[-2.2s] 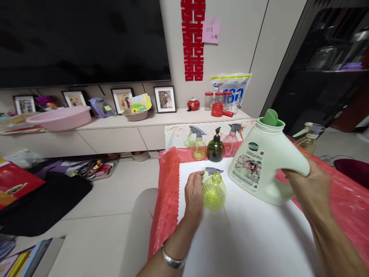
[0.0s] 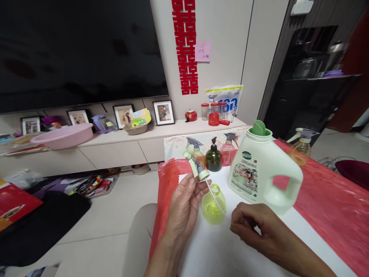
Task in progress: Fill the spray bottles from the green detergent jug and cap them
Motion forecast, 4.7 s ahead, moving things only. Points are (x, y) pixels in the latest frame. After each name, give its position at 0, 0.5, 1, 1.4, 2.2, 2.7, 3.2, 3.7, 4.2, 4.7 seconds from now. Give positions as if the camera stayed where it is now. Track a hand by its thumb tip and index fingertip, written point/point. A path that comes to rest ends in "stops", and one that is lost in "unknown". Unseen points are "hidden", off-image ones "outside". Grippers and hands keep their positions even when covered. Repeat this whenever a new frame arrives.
gray and green trigger spray head with tube: (197, 167) (170, 171) (165, 151) (198, 164) (210, 181) (210, 187) stops
left hand: (195, 177)/(198, 173) (186, 176)/(183, 170) (186, 156)/(179, 147) (213, 171)/(199, 161) (221, 192)/(215, 182) (219, 197)/(218, 187) (214, 194)/(217, 185) (216, 196)/(216, 185) (213, 194)/(212, 184) (215, 197)/(210, 183)
right hand: (232, 225)/(240, 234) (225, 225)/(225, 226) (242, 209)/(237, 208) (242, 207)/(238, 206) (239, 204)/(236, 204) (234, 202)/(232, 202) (224, 207)/(216, 188) (222, 211)/(216, 189) (223, 212)/(218, 190) (221, 214)/(214, 193)

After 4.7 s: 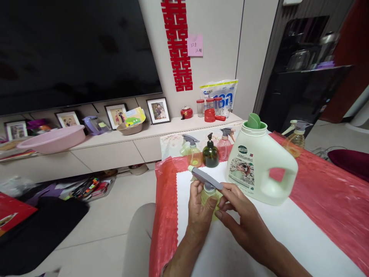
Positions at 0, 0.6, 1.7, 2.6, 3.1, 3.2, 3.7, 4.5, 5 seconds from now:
gray and green trigger spray head with tube: (206, 181) (208, 178) (209, 176) (211, 179) (216, 180) (215, 180) (218, 183) (210, 184) (211, 182)
left hand: (213, 193)/(207, 179) (208, 189)/(210, 178) (206, 191)/(210, 183) (210, 190)/(213, 183) (205, 192)/(207, 186) (204, 192)/(206, 186) (206, 191)/(207, 184) stops
right hand: (219, 209)/(211, 189) (220, 207)/(213, 183) (220, 207)/(213, 188) (214, 190)/(209, 183) (218, 190)/(209, 185) (217, 190)/(209, 184) (217, 191)/(210, 182) (217, 190)/(209, 182) (216, 193)/(212, 179)

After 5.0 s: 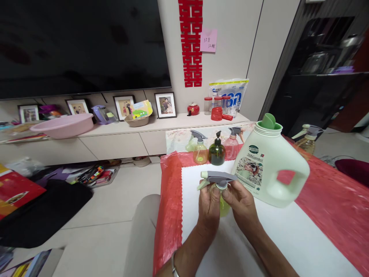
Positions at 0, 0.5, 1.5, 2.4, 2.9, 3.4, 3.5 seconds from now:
gray and green trigger spray head with tube: (219, 178) (219, 178) (221, 178) (222, 176) (236, 170) (262, 163) (261, 163)
yellow-green ribbed translucent bottle: (224, 204) (224, 204) (223, 204) (221, 204) (223, 199) (236, 201) (235, 201)
left hand: (217, 185)/(218, 174) (216, 187)/(216, 179) (214, 186)/(215, 182) (213, 187)/(214, 180) (208, 182)/(216, 181) (217, 183)/(243, 195) (217, 183)/(242, 194)
right hand: (224, 190)/(220, 176) (222, 190)/(220, 177) (225, 189)/(219, 178) (219, 192)/(220, 178) (229, 188)/(229, 175) (256, 183)/(249, 174) (256, 184)/(248, 175)

